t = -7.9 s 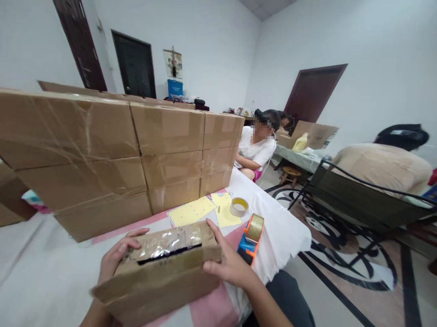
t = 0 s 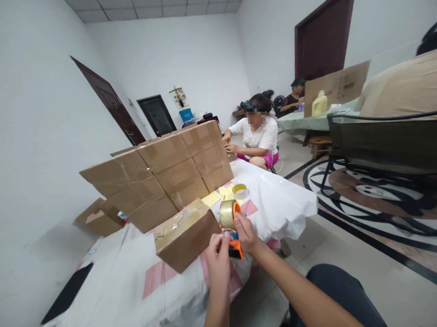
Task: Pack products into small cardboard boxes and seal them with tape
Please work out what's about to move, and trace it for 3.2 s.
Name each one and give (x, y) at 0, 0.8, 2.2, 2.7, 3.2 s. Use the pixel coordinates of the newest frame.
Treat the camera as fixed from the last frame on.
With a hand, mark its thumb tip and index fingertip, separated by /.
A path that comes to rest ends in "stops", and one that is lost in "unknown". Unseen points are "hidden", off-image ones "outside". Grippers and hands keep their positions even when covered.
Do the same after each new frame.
orange and blue tape dispenser: (231, 229) hidden (242, 218) (242, 222) (240, 226)
left hand: (229, 234)/(231, 247) (244, 242)/(247, 255) (241, 243)/(246, 256) (242, 245)/(247, 253) (239, 247)/(244, 255)

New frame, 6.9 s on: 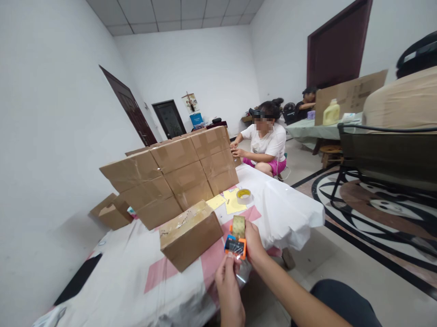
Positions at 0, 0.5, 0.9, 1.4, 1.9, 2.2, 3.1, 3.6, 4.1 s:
orange and blue tape dispenser: (237, 238) (237, 237) (244, 227) (253, 214) (255, 217) (255, 219) (255, 212) stops
strip of clear tape: hidden hidden (238, 265) (234, 267) (231, 259) (230, 257) (224, 250) (192, 259) (158, 279)
left hand: (229, 252)/(236, 263) (233, 254)/(239, 265) (240, 253)/(239, 258) (234, 252)/(221, 240) (232, 251)/(213, 238) (231, 252)/(213, 239) (226, 249)/(207, 237) (193, 264)/(178, 247) (162, 281)/(157, 254)
right hand: (242, 220)/(240, 226) (241, 218)/(238, 225) (251, 207)/(243, 214) (251, 202)/(250, 201) (253, 206)/(255, 206) (253, 204)/(255, 203) (224, 237)/(223, 232) (186, 240)/(192, 242) (138, 276)/(153, 270)

